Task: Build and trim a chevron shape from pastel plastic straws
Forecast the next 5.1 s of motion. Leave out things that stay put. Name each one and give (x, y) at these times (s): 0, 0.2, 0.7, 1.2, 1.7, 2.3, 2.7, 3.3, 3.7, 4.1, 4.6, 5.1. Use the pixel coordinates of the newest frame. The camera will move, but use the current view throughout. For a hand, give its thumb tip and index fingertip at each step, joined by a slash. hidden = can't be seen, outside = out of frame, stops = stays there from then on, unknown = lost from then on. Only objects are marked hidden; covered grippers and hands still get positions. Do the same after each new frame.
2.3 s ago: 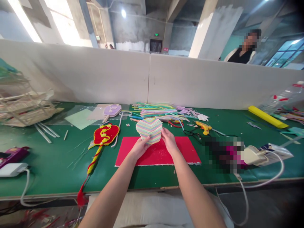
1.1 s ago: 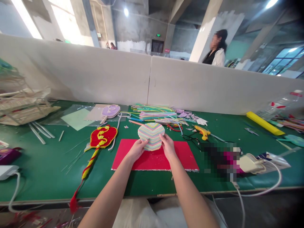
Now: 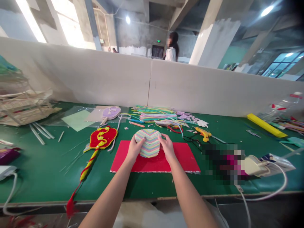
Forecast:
pastel chevron-striped panel: (149, 142) (150, 148) (150, 151) stops
lavender pipe cleaner: (116, 133) (116, 133) (116, 133) (116, 133) (116, 133) (116, 133) (116, 133) (119, 128) (141, 125) (156, 149) (143, 157) (138, 156)
left hand: (147, 138)/(144, 134) (147, 142)/(144, 137) (146, 143)/(144, 137) (143, 136)/(145, 137) (143, 137)/(145, 140) (143, 137)/(145, 140) (116, 138)/(113, 140) (113, 143)/(112, 146) (131, 143)/(130, 147) (141, 155)/(142, 158) (133, 162)/(134, 152) (135, 151)/(136, 145)
right hand: (159, 137)/(161, 135) (159, 139)/(160, 138) (171, 130)/(171, 132) (163, 114)/(162, 116) (160, 113)/(159, 113) (157, 111)/(156, 111) (142, 118)/(142, 120) (159, 136)/(157, 139) (159, 138)/(154, 127) (160, 151)/(158, 152) (148, 160)/(146, 161) (141, 162)/(140, 155)

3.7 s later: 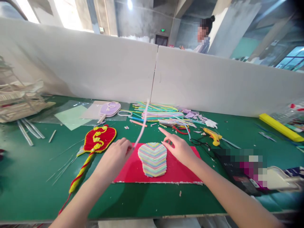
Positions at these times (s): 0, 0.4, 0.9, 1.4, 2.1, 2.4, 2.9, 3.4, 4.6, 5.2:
lavender pipe cleaner: (143, 126) (161, 156) (146, 165) (139, 163) (141, 166) (142, 168) (146, 174) (155, 180) (132, 169) (172, 168)
left hand: (131, 148)/(131, 153) (143, 163)/(144, 166) (134, 172)/(135, 158) (136, 157)/(138, 149) (136, 157)/(140, 149) (137, 157)/(140, 148) (143, 164)/(145, 152) (144, 163)/(145, 151) (156, 175)/(165, 168) (163, 179)/(171, 168)
right hand: (165, 143)/(160, 130) (166, 159)/(164, 159) (151, 170)/(149, 170) (143, 172)/(142, 163) (150, 180)/(145, 175) (150, 180)/(145, 176) (153, 182)/(150, 180) (178, 191)/(176, 193) (172, 164)/(172, 163) (182, 159)/(183, 156)

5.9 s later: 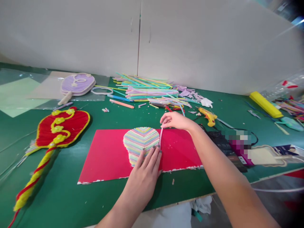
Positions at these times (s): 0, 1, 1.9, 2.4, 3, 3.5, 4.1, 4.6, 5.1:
lavender pipe cleaner: (160, 142) (157, 147) hidden hidden (142, 139) (132, 140) stops
pink pipe cleaner: hidden hidden hidden hidden (145, 101) (164, 152) (160, 141) (156, 140) (156, 138)
left hand: (158, 168)/(163, 153) (143, 170)/(157, 156) unknown
right hand: (162, 128)/(162, 124) (165, 116)/(167, 114) (151, 84)/(149, 85) (150, 85)/(149, 85) (155, 86)/(155, 84) (171, 139)/(164, 140) (163, 135)/(157, 132) (158, 130)/(156, 130) (156, 128)/(154, 130)

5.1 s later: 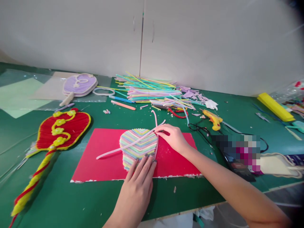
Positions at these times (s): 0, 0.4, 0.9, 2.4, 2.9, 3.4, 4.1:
yellow pipe cleaner: hidden hidden hidden hidden (165, 73) (144, 87) (162, 140)
left hand: (146, 178)/(157, 163) (142, 176)/(153, 159) (147, 173)/(148, 156) unknown
right hand: (158, 132)/(155, 133) (157, 132)/(154, 133) (165, 136)/(157, 136) (155, 92)/(154, 92) (169, 68)/(169, 70) (165, 75)/(160, 75) (163, 143)/(159, 143)

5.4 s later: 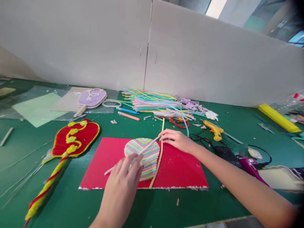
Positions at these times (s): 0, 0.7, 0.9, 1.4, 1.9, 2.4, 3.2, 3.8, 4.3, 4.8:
lavender pipe cleaner: (139, 153) (140, 132) stops
yellow pipe cleaner: (161, 154) (162, 155) (162, 157) (150, 134) (145, 140) (142, 140) (143, 141) stops
left hand: (139, 168)/(143, 159) (126, 131)/(128, 129) (137, 140)/(137, 138) (136, 145)/(139, 142) (134, 141)/(135, 140) (130, 141)/(131, 144) (126, 147)/(129, 146) (126, 150)/(127, 151) (125, 150)/(126, 152) (123, 148)/(123, 147)
right hand: (164, 141)/(161, 143) (164, 148)/(169, 152) (164, 152)/(165, 152) (170, 142)/(169, 143) (156, 139)/(156, 142) (154, 141)/(152, 141) (162, 148)/(159, 148) (161, 151)/(158, 150) (160, 151)/(158, 151) (161, 147)/(159, 147)

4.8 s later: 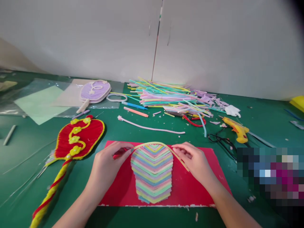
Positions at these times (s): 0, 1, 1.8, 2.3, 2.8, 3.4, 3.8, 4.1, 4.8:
yellow pipe cleaner: (156, 143) (204, 122) (212, 126) stops
teal pipe cleaner: hidden hidden hidden hidden hidden (142, 20) (166, 61) (235, 84) (171, 138)
cream pipe cleaner: hidden hidden hidden hidden hidden (146, 22) (157, 73) (221, 89) (216, 123)
left hand: (131, 151)/(132, 149) (127, 151)/(132, 145) (131, 152)/(135, 146) (131, 152)/(135, 146) (130, 149)/(135, 146) (130, 149)/(135, 147) (129, 148)/(135, 146) (133, 144)/(134, 131) (144, 141)/(146, 143)
right hand: (176, 150)/(173, 149) (189, 113)/(186, 116) (166, 105)/(163, 99) (153, 93)/(151, 93) (148, 91)/(147, 93) (147, 43)/(145, 43) (156, 71)/(154, 75) (209, 91)/(206, 90) (228, 122)/(223, 121)

